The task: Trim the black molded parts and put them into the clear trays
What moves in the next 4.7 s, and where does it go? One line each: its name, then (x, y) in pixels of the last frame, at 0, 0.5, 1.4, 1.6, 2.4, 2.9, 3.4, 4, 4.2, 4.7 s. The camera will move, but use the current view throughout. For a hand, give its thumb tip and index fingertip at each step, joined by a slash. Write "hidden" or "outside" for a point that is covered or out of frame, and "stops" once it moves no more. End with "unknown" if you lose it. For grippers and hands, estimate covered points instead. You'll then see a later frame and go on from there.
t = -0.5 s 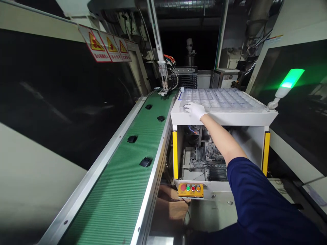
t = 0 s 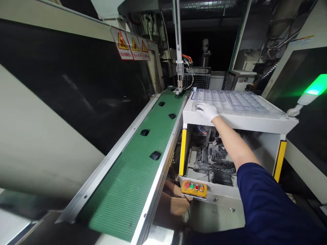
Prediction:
right hand: (196, 108)/(198, 104) (140, 226)/(139, 221) unknown

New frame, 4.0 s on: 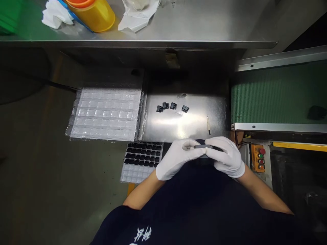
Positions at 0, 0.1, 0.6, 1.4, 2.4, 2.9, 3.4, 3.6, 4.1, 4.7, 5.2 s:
black molded part: (203, 149) (203, 153) (201, 153) (199, 152) (285, 177) hidden hidden hidden hidden hidden hidden
black molded part: (185, 108) (185, 108) (185, 108) (185, 108) hidden hidden (198, 124) (195, 127) (195, 131) (205, 141) (204, 142)
left hand: (205, 151)/(200, 153) (204, 146)/(196, 153) (200, 141)/(192, 154) (200, 139)/(188, 152) unknown
right hand: (212, 152)/(201, 151) (213, 151)/(202, 145) (208, 149)/(203, 139) (210, 146)/(200, 142) (278, 177)/(287, 173) unknown

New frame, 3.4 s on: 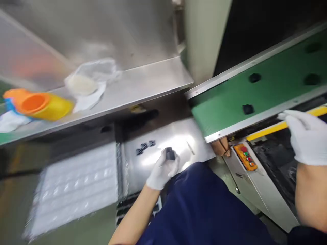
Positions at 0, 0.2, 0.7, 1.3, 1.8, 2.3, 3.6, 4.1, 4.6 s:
black molded part: (170, 154) (155, 162) (153, 169) (160, 177) (165, 177) (155, 179) (147, 182) (148, 180) (158, 176)
left hand: (166, 152)/(173, 159) (149, 154)/(166, 164) (147, 159)/(164, 173) (153, 169)/(169, 187) (172, 179)/(172, 184) (172, 178)/(169, 189) unknown

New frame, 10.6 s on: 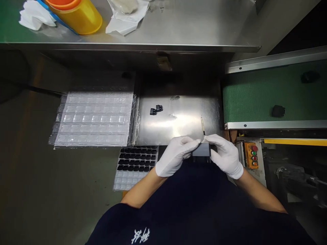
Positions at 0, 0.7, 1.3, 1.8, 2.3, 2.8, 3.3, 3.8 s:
black molded part: (201, 152) (192, 149) (198, 153) (205, 143) (198, 143) (196, 147) (191, 146) (196, 146)
right hand: (209, 148)/(203, 140) (200, 145)/(193, 145) (204, 149)/(201, 139) (199, 151)/(202, 146) (192, 145)/(201, 152) (188, 161)/(204, 159) (183, 156)/(206, 159) (192, 154)/(191, 147)

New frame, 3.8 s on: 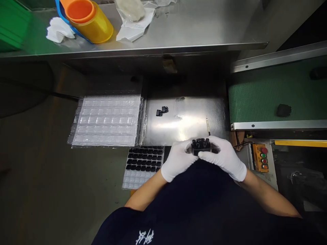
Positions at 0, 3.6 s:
right hand: (197, 154)/(196, 147) outside

